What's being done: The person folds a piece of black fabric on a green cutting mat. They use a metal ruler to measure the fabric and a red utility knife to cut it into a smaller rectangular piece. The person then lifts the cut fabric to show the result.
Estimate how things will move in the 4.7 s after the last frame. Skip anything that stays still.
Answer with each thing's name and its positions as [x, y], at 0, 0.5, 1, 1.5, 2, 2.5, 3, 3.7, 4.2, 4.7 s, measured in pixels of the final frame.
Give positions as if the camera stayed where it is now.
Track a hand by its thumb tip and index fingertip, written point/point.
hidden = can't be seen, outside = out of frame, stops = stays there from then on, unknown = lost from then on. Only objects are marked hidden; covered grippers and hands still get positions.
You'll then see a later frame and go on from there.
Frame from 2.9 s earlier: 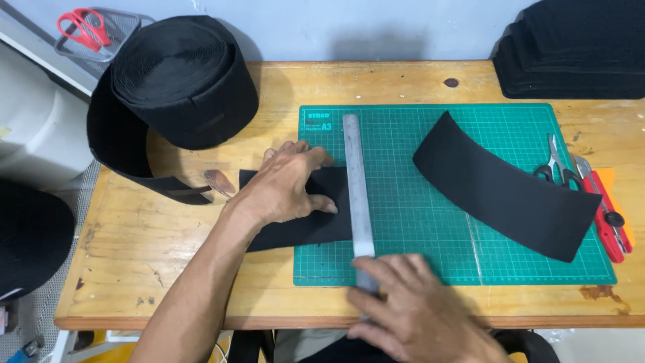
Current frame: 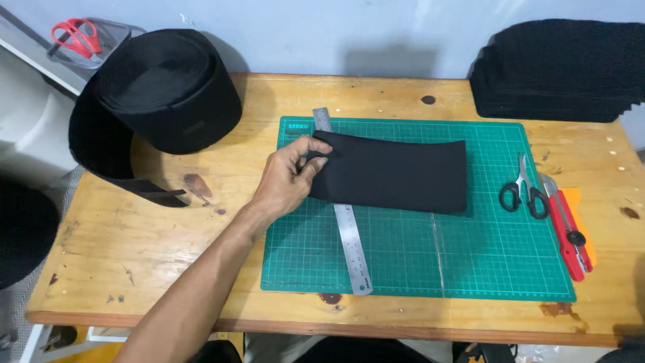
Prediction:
black rectangular fabric piece: [389, 173] [389, 171] [386, 168] [372, 158] [377, 162] [380, 160] [387, 141] [379, 167] stops
left hand: [319, 163]/[329, 152] [319, 162]/[328, 151] [315, 161]/[315, 155] [303, 156]/[288, 125] [301, 155]/[294, 148] [292, 138]/[292, 139] [275, 111]/[305, 132] [319, 163]/[314, 144] [313, 149]/[318, 140] [310, 146]/[311, 141]

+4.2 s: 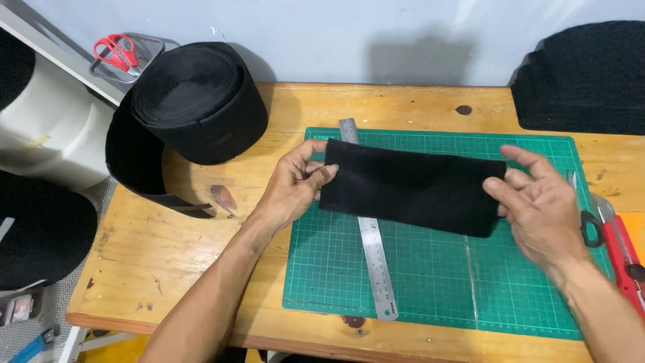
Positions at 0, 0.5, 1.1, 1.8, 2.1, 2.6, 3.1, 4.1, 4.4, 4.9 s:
black rectangular fabric piece: [411, 189] [407, 190] [404, 184] [415, 200] [415, 200] [417, 206] [416, 186] [410, 212] [404, 234] [404, 233]
metal ruler: [368, 223] [368, 223] [368, 223] [368, 223] [368, 223] [368, 223] [371, 228] [440, 205] [461, 198] [436, 170]
left hand: [337, 165]/[341, 156] [334, 162]/[334, 157] [329, 160]/[329, 150] [343, 187]/[339, 161] [344, 178]/[338, 160] [346, 183]/[338, 173] [339, 171]/[326, 166] [339, 196]/[331, 172] [328, 216]/[322, 186] [321, 188]/[301, 193]
right hand: [489, 183]/[500, 149] [480, 189]/[483, 164] [523, 163]/[496, 157] [491, 197]/[497, 161] [490, 197]/[499, 158] [460, 223]/[482, 170] [404, 350]/[384, 331] unknown

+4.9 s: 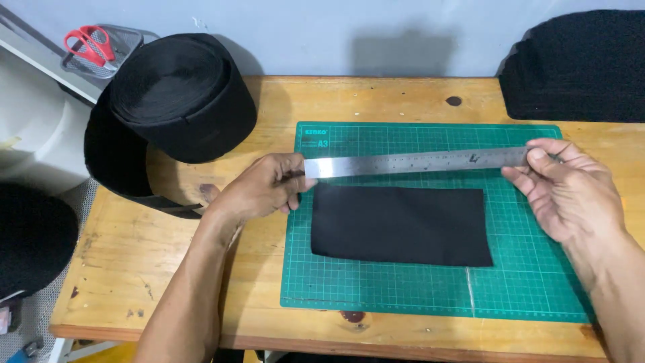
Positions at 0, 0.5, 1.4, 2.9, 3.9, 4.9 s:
black rectangular fabric piece: [400, 225] [400, 225] [400, 225] [400, 225] [405, 236] [382, 206]
metal ruler: [428, 161] [423, 158] [427, 162] [428, 187] [432, 200] [404, 172]
left hand: [314, 184]/[294, 189] [302, 158]/[310, 165] [309, 165]/[320, 166] [317, 192]/[317, 178] [323, 213]/[321, 201] [308, 169]/[294, 154]
right hand: [529, 152]/[536, 146] [533, 148]/[533, 145] [538, 146]/[543, 140] [515, 204]/[518, 176] [468, 214]/[465, 200] [451, 188]/[437, 167]

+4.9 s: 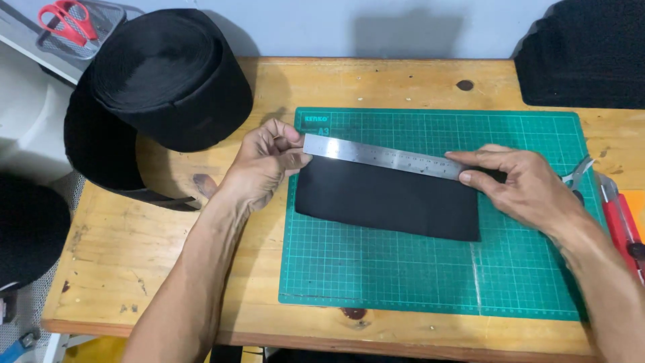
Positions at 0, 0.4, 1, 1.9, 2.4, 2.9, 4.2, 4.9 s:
metal ruler: [415, 163] [417, 168] [423, 171] [422, 176] [423, 175] [423, 170] [421, 175] [411, 173]
left hand: [309, 157]/[294, 141] [316, 154]/[292, 131] [316, 162]/[303, 136] [307, 169]/[306, 142] [318, 162]/[304, 137] [320, 160]/[322, 143] [324, 147]/[325, 131] [320, 152]/[321, 133]
right hand: [462, 179]/[447, 156] [463, 182]/[452, 157] [474, 185]/[462, 160] [473, 191]/[461, 161] [474, 188]/[468, 165] [474, 180]/[470, 169] [450, 195]/[443, 172] [424, 180]/[414, 174]

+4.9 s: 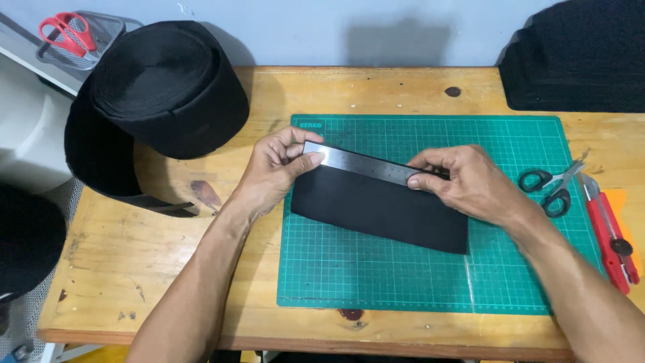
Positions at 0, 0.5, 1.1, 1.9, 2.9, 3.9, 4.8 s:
black rectangular fabric piece: [383, 203] [382, 203] [383, 203] [369, 192] [369, 192] stops
left hand: [315, 156]/[316, 138] [321, 158]/[320, 146] [323, 156]/[321, 144] [307, 147]/[303, 135] [308, 149]/[304, 138] [308, 155]/[304, 143] [308, 155]/[305, 145]
right hand: [416, 181]/[406, 175] [409, 182]/[404, 171] [421, 181]/[416, 177] [461, 183]/[454, 160] [464, 179]/[447, 168] [462, 184]/[442, 164] [462, 179]/[449, 176]

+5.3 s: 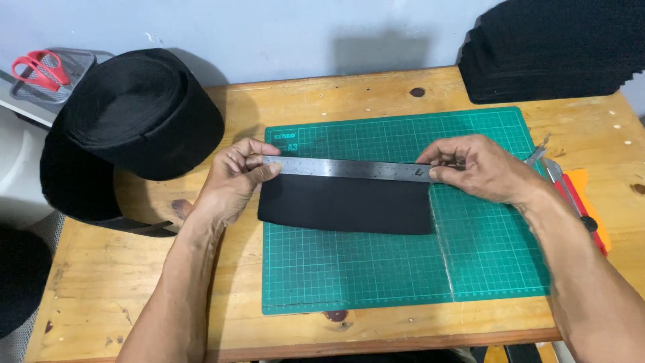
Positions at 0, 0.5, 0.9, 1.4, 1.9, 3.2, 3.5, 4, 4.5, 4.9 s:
black rectangular fabric piece: [346, 199] [347, 199] [347, 197] [351, 179] [345, 167] [349, 141] [351, 150] [359, 153] [359, 147] [358, 145]
metal ruler: [370, 169] [370, 170] [369, 167] [381, 151] [375, 179] [368, 181] [371, 186] [382, 187] stops
left hand: [280, 167]/[277, 155] [279, 167]/[275, 151] [278, 165]/[275, 146] [272, 175]/[254, 164] [268, 168]/[271, 147] [276, 166]/[265, 129] [281, 178]/[288, 154] [290, 183]/[296, 166] [290, 180]/[298, 171] [288, 177]/[296, 169]
right hand: [429, 174]/[417, 174] [431, 173]/[418, 171] [430, 173]/[417, 168] [444, 165]/[429, 139] [435, 184]/[421, 177] [429, 191]/[419, 161] [433, 189]/[431, 183] [439, 183]/[433, 148] [433, 155]/[447, 158] [428, 162]/[427, 134]

